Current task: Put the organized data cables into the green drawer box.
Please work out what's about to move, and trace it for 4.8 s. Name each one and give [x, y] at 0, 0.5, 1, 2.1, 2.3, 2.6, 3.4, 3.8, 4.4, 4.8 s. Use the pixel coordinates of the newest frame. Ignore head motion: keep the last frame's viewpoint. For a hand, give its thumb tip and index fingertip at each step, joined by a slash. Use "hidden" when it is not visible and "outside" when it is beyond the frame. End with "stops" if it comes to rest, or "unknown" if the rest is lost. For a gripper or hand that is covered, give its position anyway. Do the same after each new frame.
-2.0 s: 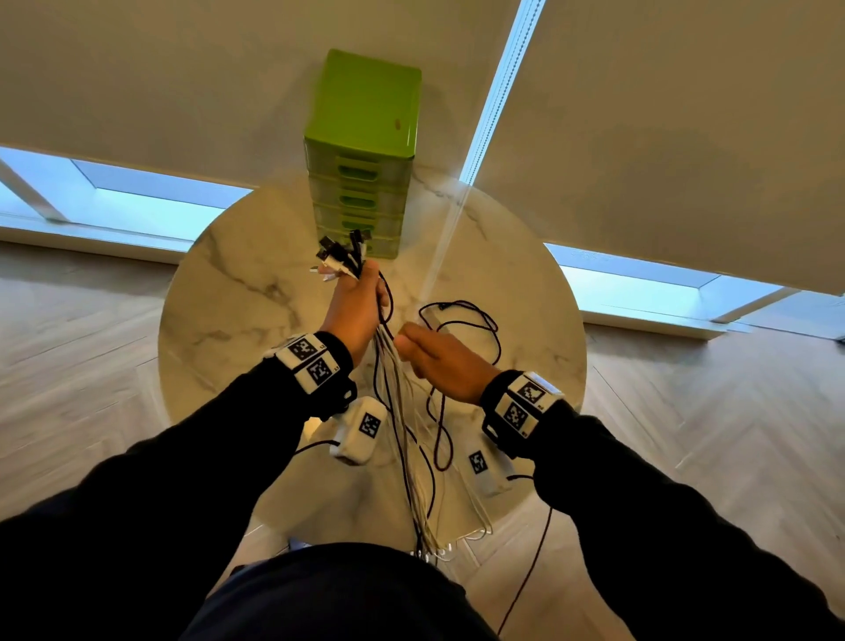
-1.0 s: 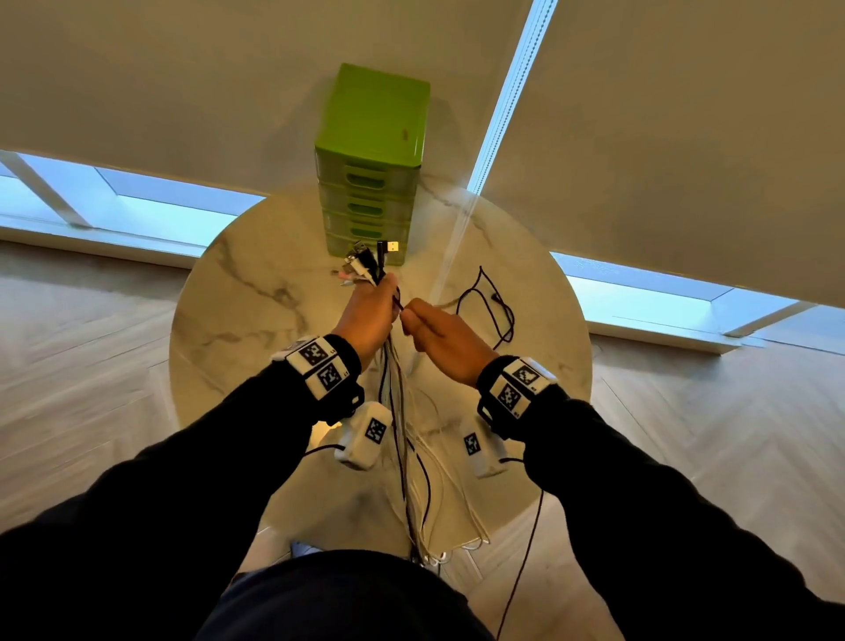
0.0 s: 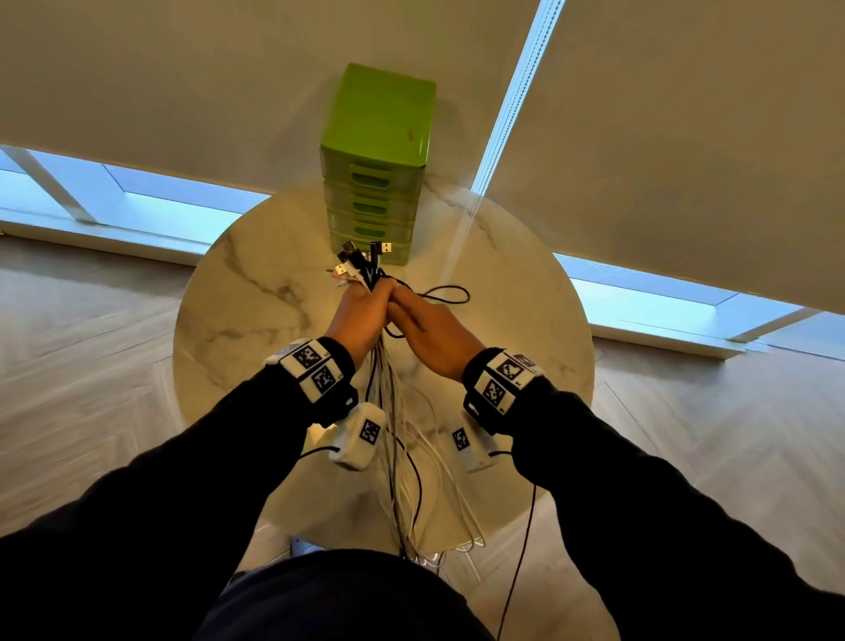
bundle of black and white data cables: [380, 359] [353, 345] [393, 360] [381, 371] [366, 370] [369, 365] [383, 370] [398, 384] [379, 365] [475, 395]
left hand: [394, 272]/[397, 300] [330, 255]/[333, 270] [421, 275]/[416, 295] [410, 292]/[402, 298] [391, 292]/[389, 293] [386, 272]/[383, 279] [414, 291]/[409, 301] [442, 319]/[442, 325] [411, 284]/[396, 303] [533, 329]/[523, 340]
right hand: [388, 304]/[378, 307] [485, 352]/[496, 365] [435, 281]/[431, 299] [475, 324]/[475, 337] [487, 299]/[476, 308] [485, 404]/[461, 396] [489, 356]/[479, 357] [451, 318]/[445, 322] [543, 384]/[527, 383] [544, 381]/[553, 367]

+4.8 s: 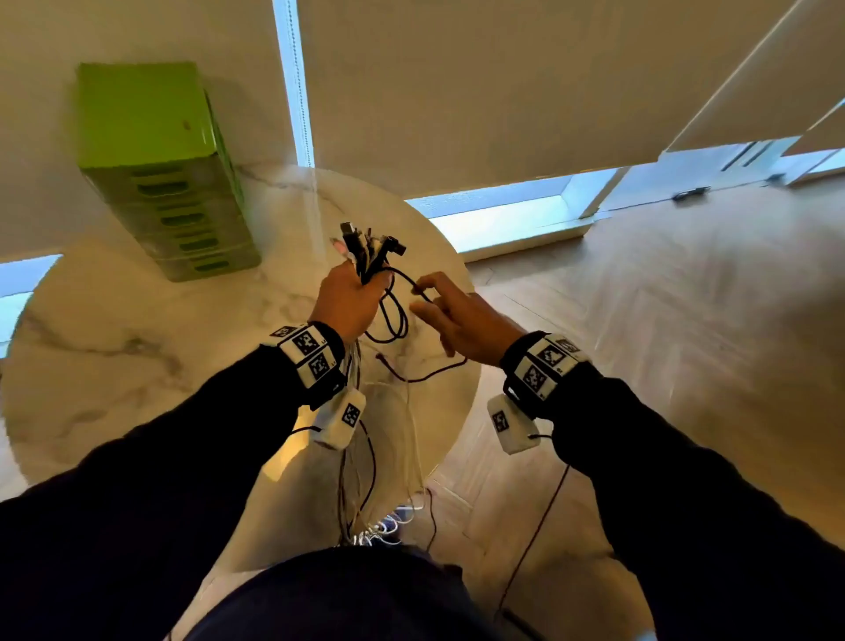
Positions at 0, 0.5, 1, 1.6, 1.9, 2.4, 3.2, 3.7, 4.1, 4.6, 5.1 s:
bundle of black and white data cables: [360, 352] [425, 360] [419, 353] [417, 347] [414, 350] [408, 343] [422, 359] [409, 354] [411, 352] [407, 352] [393, 347]
left hand: [386, 269]/[383, 284] [472, 294]/[480, 290] [456, 273]/[456, 282] [446, 267]/[435, 283] [444, 268]/[430, 285] [423, 240]/[425, 276] [445, 268]/[448, 288] [417, 255]/[422, 279] [423, 252]/[427, 274] [409, 248]/[414, 278] [386, 248]/[396, 266]
right hand: [411, 311]/[416, 295] [527, 407]/[530, 373] [476, 347]/[483, 367] [434, 366]/[431, 345] [433, 349]/[420, 338] [481, 328]/[481, 340] [448, 323]/[446, 336] [522, 376]/[509, 361] [441, 314]/[445, 321] [484, 382]/[492, 333] [440, 320]/[460, 338]

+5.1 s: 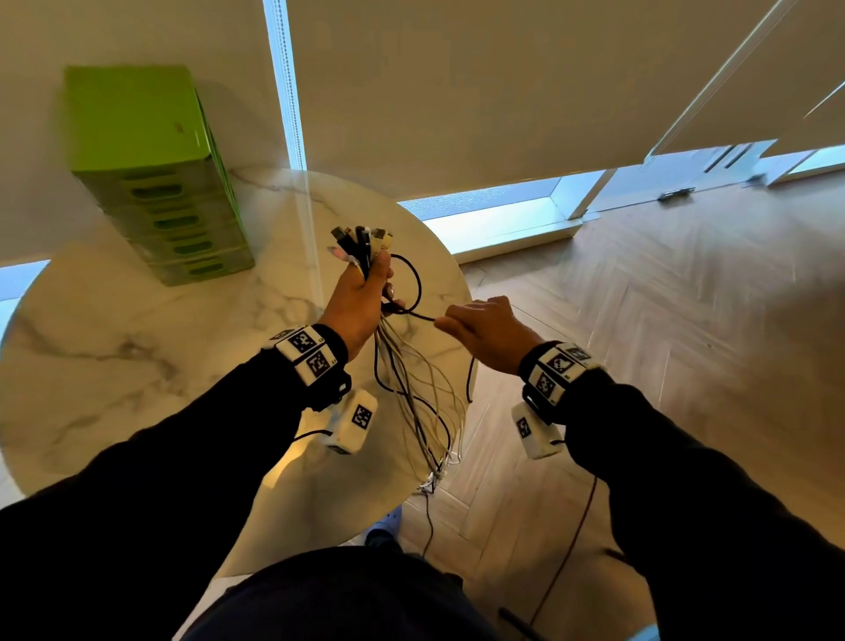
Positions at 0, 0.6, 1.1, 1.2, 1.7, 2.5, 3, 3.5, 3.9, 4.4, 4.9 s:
bundle of black and white data cables: [392, 346] [400, 342] [342, 354] [315, 356] [164, 388] outside [92, 402] [65, 400] outside outside [181, 368]
left hand: [384, 249]/[394, 267] [401, 244]/[401, 277] [324, 263]/[336, 283] [292, 273]/[305, 282] [37, 320]/[21, 302] outside [95, 477]/[73, 496] [12, 511]/outside [4, 616]/[1, 633] [30, 477]/outside [190, 427]/[201, 422]
right hand: [437, 319]/[458, 337] [483, 369]/[475, 335] [297, 338]/[310, 347] [258, 350]/[275, 356] [36, 364]/[89, 376] outside outside/[1, 309] outside outside outside [39, 259]/[51, 291]

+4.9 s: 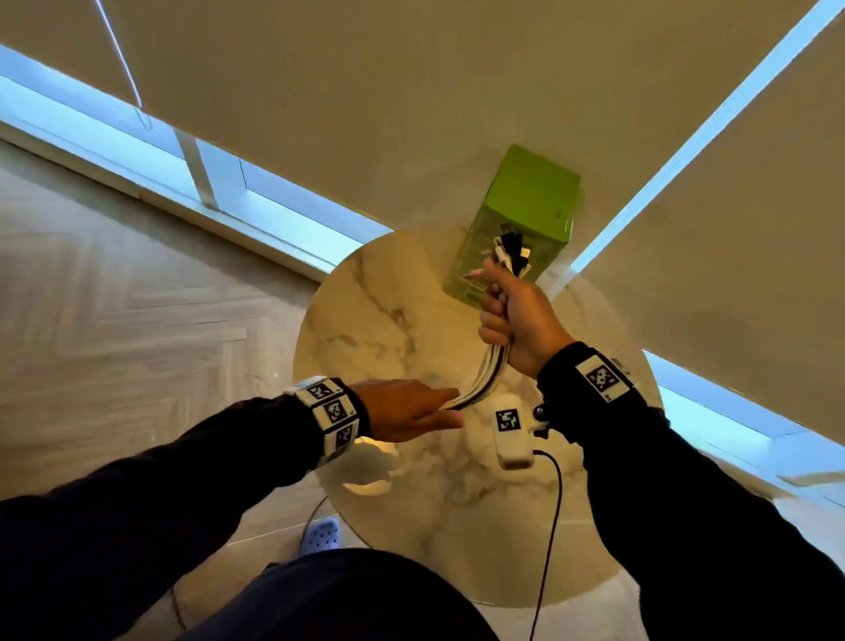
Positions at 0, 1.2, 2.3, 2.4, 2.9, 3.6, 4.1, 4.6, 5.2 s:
bundle of black and white data cables: [488, 375] [442, 387] [383, 285] [404, 283] [427, 280] [452, 311] [506, 282] [511, 294] [482, 323]
left hand: [464, 417]/[449, 412] [427, 388]/[400, 388] [348, 266]/[348, 281] [371, 257]/[375, 261] [409, 246]/[435, 245] [446, 266]/[470, 269] [487, 358]/[483, 367] [470, 372]/[442, 377] [471, 333]/[472, 321]
right hand: [485, 262]/[472, 281] [421, 357]/[424, 392] [371, 299]/[377, 298] [388, 299]/[392, 300] [401, 286]/[410, 274] [422, 324]/[419, 329] [483, 260]/[470, 273] [478, 282]/[488, 296] [457, 354]/[465, 344]

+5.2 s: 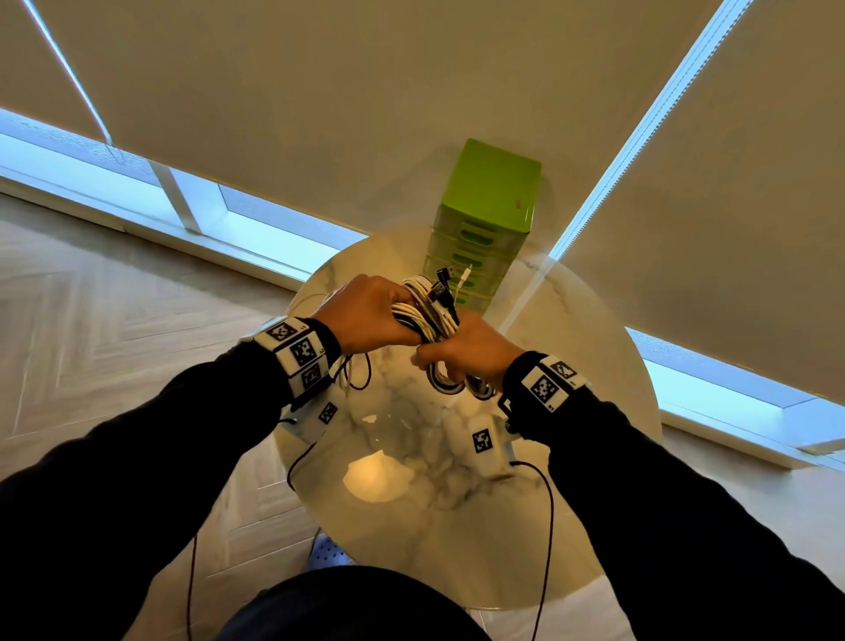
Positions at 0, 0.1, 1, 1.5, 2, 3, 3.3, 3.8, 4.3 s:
bundle of black and white data cables: [436, 325] [443, 325] [420, 327] [407, 331] [408, 337] [385, 301] [343, 295] [345, 261] [404, 270]
left hand: [425, 336]/[426, 324] [421, 327]/[420, 319] [394, 295]/[416, 277] [394, 292]/[411, 280] [402, 297]/[410, 270] [336, 421]/[335, 442] [209, 382]/[226, 389] [275, 305]/[341, 364] [350, 279]/[361, 279]
right hand: [414, 358]/[420, 347] [426, 350]/[427, 351] [378, 338]/[394, 331] [375, 343]/[377, 320] [380, 350]/[373, 337] [349, 305]/[349, 307] [304, 302]/[305, 307] [309, 263]/[309, 265] [362, 272]/[364, 269]

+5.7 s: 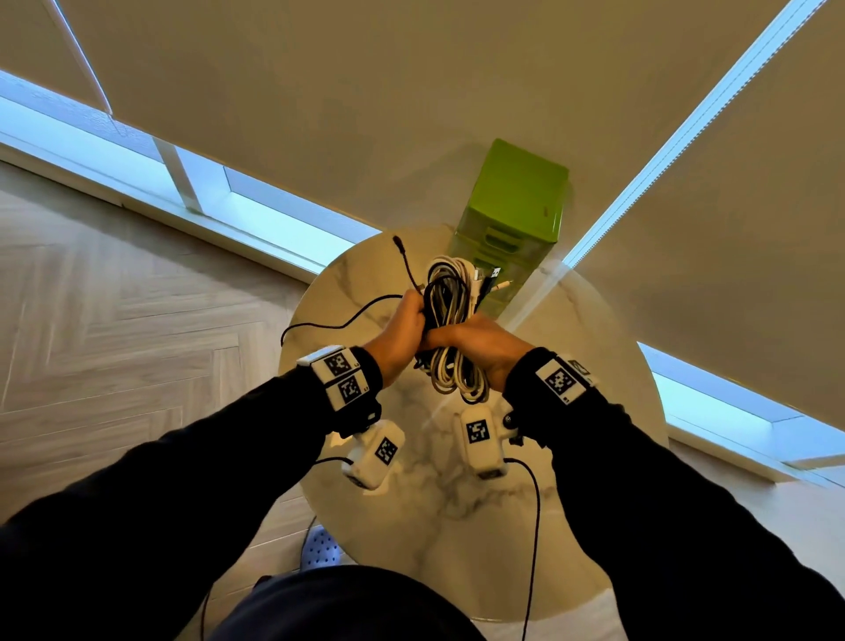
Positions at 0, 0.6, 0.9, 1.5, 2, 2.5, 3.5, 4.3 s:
bundle of black and white data cables: [454, 325] [489, 322] [495, 324] [484, 328] [498, 327] [505, 328] [509, 315] [480, 322]
left hand: [419, 311]/[444, 313] [424, 324]/[438, 257] [432, 309]/[437, 311] [456, 291]/[486, 302] [468, 284]/[461, 298] [462, 307]/[444, 274] [421, 309]/[387, 334] [448, 257]/[475, 281]
right hand: [420, 349]/[415, 335] [470, 349]/[467, 347] [476, 354]/[469, 348] [447, 340]/[451, 308] [470, 342]/[467, 336] [476, 347]/[473, 344] [482, 330]/[480, 333] [444, 332]/[446, 312]

